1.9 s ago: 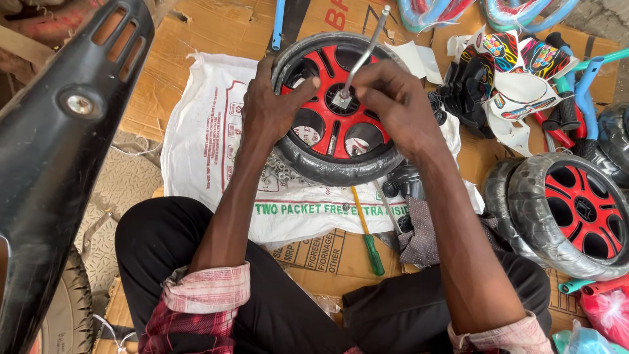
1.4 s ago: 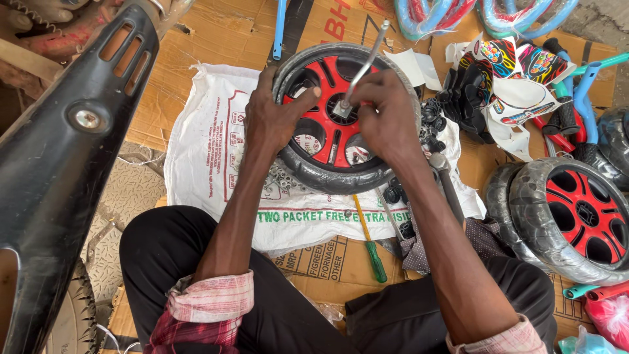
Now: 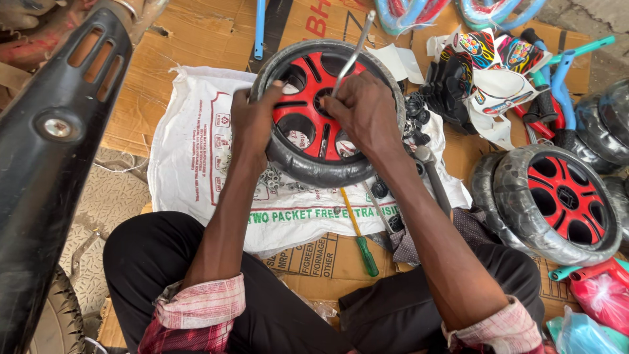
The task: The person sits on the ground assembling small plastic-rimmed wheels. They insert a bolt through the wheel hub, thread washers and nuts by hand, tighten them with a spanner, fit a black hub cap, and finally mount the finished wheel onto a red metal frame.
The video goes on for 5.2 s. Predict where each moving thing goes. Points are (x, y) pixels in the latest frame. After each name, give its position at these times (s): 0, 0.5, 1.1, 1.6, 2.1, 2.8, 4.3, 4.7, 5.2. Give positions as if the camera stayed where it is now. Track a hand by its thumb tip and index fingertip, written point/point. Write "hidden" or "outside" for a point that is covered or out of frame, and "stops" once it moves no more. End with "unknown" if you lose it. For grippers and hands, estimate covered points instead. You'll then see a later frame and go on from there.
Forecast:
red and black wheel with bent metal crank axle: (326, 111) (331, 109) (326, 88) (279, 72) (293, 77) (296, 81) (326, 107) (331, 99) (325, 95)
silver ring spanner: (378, 211) (378, 211) (378, 211) (366, 201) (419, 163) (398, 145) (386, 153) (351, 175) (394, 139)
left hand: (279, 81)/(264, 88) (266, 85)/(295, 85) (253, 81)/(279, 72) (241, 82)/(251, 68) (237, 82)/(255, 62) (252, 92)/(262, 79) (275, 112)/(287, 94) (307, 126)/(302, 90) (273, 108)/(278, 92)
right hand: (324, 101)/(342, 103) (338, 104)/(344, 99) (419, 101)/(419, 96) (365, 209)/(375, 200) (413, 168)/(404, 165) (390, 175)/(381, 166) (392, 159)/(386, 173) (359, 173)/(351, 177) (403, 148)/(397, 152)

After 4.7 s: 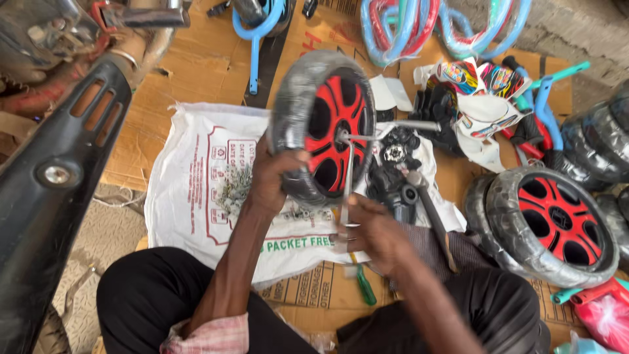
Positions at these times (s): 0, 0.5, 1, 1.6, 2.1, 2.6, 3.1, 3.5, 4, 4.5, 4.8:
red and black wheel with bent metal crank axle: (322, 130) (316, 126) (314, 124) (307, 121) (309, 117) (314, 121) (318, 122) (293, 105) (323, 85) (315, 107) (346, 100)
silver ring spanner: (346, 202) (385, 166) (325, 203) (367, 172) (369, 88) (382, 83) (380, 79) (350, 154) (389, 134) (361, 160) (372, 152)
left hand: (300, 156)/(294, 122) (267, 140)/(272, 124) (295, 157)/(292, 117) (267, 132)/(274, 114) (264, 124)/(276, 106) (257, 125)/(274, 119) (249, 126)/(269, 113) (280, 130)/(277, 104) (247, 89)/(273, 73) (324, 139)/(324, 121) (350, 162)/(343, 137)
right hand: (353, 199)/(346, 203) (395, 173)/(390, 177) (332, 197)/(317, 213) (375, 175)/(372, 192) (377, 81)/(385, 68) (374, 106)/(387, 83) (375, 103)/(392, 75) (340, 144)/(350, 172) (378, 124)/(383, 141) (359, 152)/(359, 184) (356, 181)/(365, 197)

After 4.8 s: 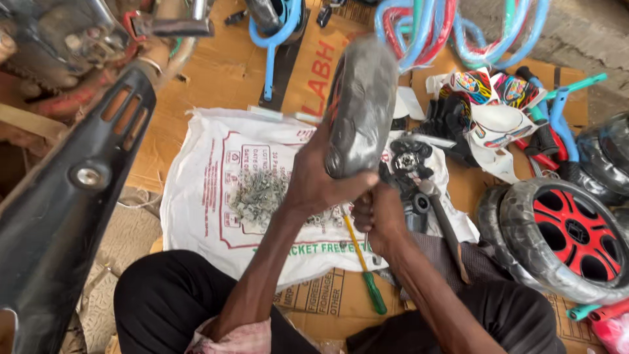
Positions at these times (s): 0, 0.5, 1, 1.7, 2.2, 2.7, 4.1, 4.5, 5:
red and black wheel with bent metal crank axle: (361, 108) (336, 120) (333, 126) (331, 127) (344, 142) (359, 140) (306, 145) stops
silver ring spanner: (385, 160) (407, 146) (404, 145) (391, 159) (365, 205) (359, 228) hidden (376, 240) (376, 240)
small metal nut: (343, 245) (343, 245) (343, 245) (343, 245) hidden hidden (360, 223) (395, 150) (392, 155)
left hand: (363, 169)/(356, 144) (288, 131)/(302, 100) (268, 131)/(292, 124) (296, 124)/(310, 118) (352, 160)/(337, 106) (361, 177)/(341, 111) (275, 120)/(277, 107) stops
right hand: (366, 188)/(376, 204) (394, 147)/(397, 146) (389, 148)/(396, 145) (379, 157)/(381, 178) (369, 184)/(360, 220) (367, 189)/(362, 221) (357, 223)/(357, 219) (394, 156)/(399, 143) (393, 158)/(391, 146)

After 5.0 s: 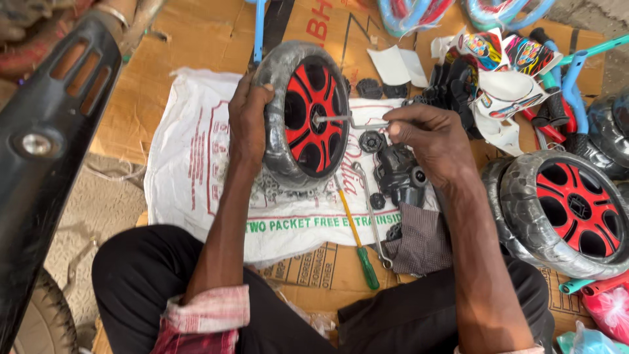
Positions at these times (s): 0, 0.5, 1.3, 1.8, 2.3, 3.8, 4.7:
right hand: (392, 129)/(390, 116) (393, 134)/(392, 118) (392, 103)/(387, 144) (386, 132)/(387, 123) (386, 135)/(383, 120) (384, 119)/(391, 141) (374, 132)/(376, 127)

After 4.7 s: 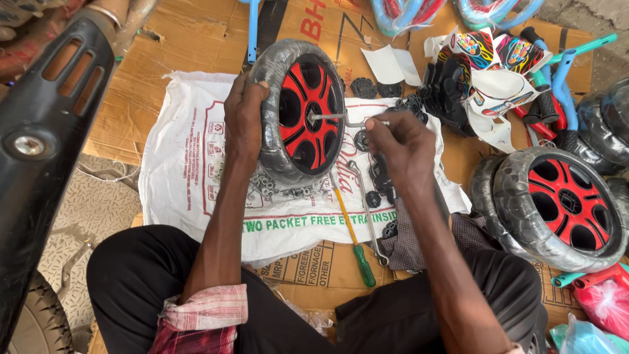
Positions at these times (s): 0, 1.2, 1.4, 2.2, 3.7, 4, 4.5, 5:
left hand: (261, 87)/(267, 73) (263, 85)/(271, 75) (264, 83)/(271, 75) (265, 84)/(270, 74) (290, 87)/(264, 62) stops
right hand: (369, 131)/(370, 126) (345, 120)/(370, 134) (345, 142)/(360, 122) (334, 129)/(365, 124) (332, 110)/(337, 113) (322, 129)/(334, 113) (330, 115)/(332, 107) (320, 117)/(330, 108)

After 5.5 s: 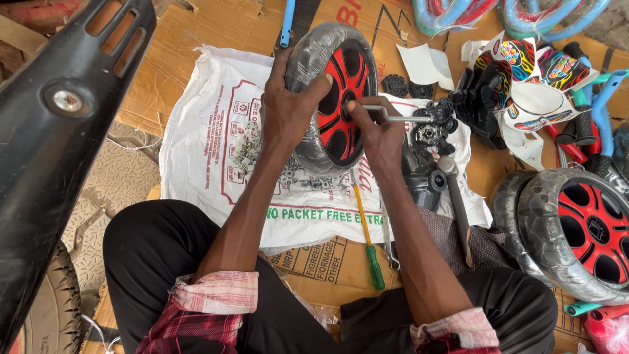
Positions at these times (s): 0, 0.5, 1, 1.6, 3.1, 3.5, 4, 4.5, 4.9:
silver ring spanner: (386, 224) (386, 224) (386, 224) (386, 224) (386, 224) (386, 224) (450, 161) (436, 141) (421, 107)
left hand: (326, 80)/(301, 52) (326, 81)/(302, 51) (326, 80)/(301, 50) (327, 78)/(302, 49) (324, 78)/(297, 47) (321, 80)/(294, 49) (321, 81)/(296, 52) (321, 80)/(298, 51) (306, 84)/(298, 62)
right hand: (351, 105)/(357, 108) (348, 105)/(352, 108) (370, 103)/(357, 118) (374, 108)/(361, 111) (384, 132)/(388, 132) (384, 177)/(387, 166) (434, 141)/(429, 123) (398, 134)/(396, 128) (378, 116)/(364, 98)

